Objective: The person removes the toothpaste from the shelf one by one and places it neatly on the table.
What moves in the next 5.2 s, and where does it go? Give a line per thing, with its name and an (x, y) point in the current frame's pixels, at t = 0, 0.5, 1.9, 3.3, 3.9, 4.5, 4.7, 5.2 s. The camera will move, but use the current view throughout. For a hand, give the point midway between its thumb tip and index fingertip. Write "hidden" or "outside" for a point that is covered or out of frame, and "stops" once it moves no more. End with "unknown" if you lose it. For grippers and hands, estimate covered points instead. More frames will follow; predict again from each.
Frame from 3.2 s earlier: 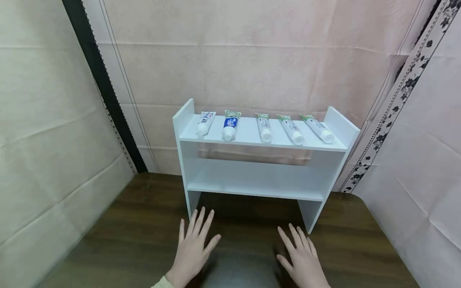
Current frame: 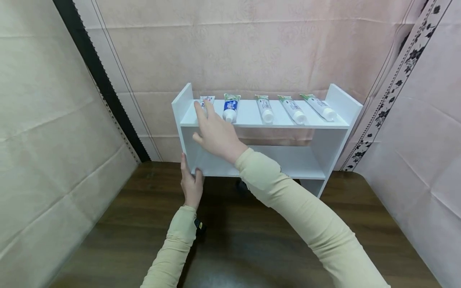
white toothpaste tube with blue lettering: (206, 104) (207, 108) (203, 111) (209, 131) (217, 151) (232, 188) (235, 201) (236, 218)
right hand: (194, 118) (196, 120) (197, 124) (213, 149) (226, 168) (239, 199) (242, 208) (241, 219)

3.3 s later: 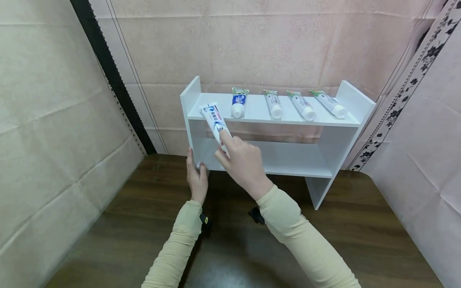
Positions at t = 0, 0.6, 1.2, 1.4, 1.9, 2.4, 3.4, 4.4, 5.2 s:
white toothpaste tube with blue lettering: (217, 125) (225, 145) (238, 184) (240, 196) (241, 214) (244, 217) (236, 225) (235, 228) (235, 230)
right hand: (220, 144) (233, 163) (245, 194) (247, 203) (245, 214) (243, 221) (233, 236) (230, 232) (238, 165)

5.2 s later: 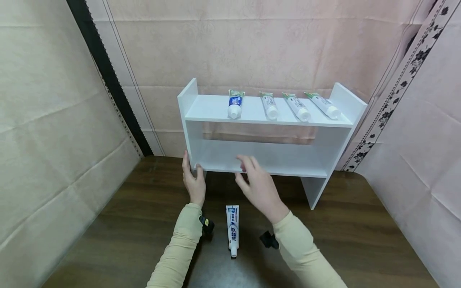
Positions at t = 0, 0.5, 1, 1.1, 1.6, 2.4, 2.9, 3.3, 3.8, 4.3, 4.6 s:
blue and green toothpaste tube: (236, 104) (236, 104) (235, 103) (236, 103) (234, 107) (238, 112) (240, 114) (242, 119) (249, 133) (262, 156) (264, 185)
right hand: (235, 165) (234, 121) (232, 111) (232, 112) (234, 111) (239, 122) (242, 126) (242, 134) (252, 145) (270, 167) (272, 190)

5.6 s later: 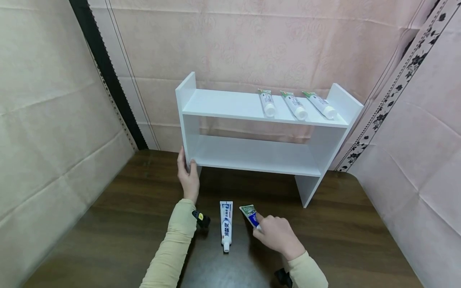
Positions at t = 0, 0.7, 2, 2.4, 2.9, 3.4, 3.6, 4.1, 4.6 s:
right hand: (254, 224) (246, 232) (252, 175) (261, 144) (262, 114) (264, 110) (264, 109) (264, 112) (268, 118)

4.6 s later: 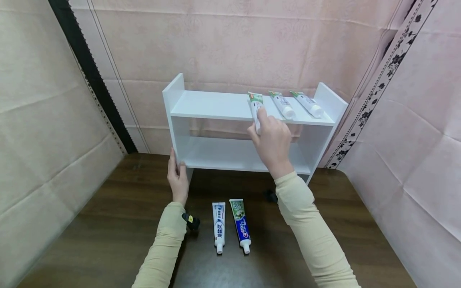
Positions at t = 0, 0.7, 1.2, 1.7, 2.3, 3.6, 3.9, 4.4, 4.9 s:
white toothpaste tube with green end: (257, 110) (257, 121) (257, 130) (264, 148) (270, 179) (264, 223) (264, 223) (263, 224) (263, 228)
right hand: (257, 119) (257, 136) (258, 146) (266, 164) (276, 186) (265, 233) (264, 236) (259, 235) (264, 217)

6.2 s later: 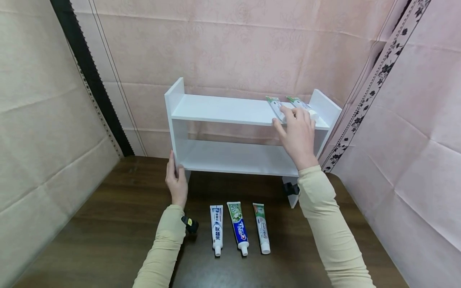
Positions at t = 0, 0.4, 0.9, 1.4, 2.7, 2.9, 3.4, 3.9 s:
white toothpaste tube with green end: (278, 110) (277, 113) (278, 115) (281, 119) (290, 146) (291, 149) (283, 176) (285, 193)
right hand: (275, 113) (281, 117) (284, 118) (288, 125) (295, 157) (297, 161) (288, 181) (291, 196)

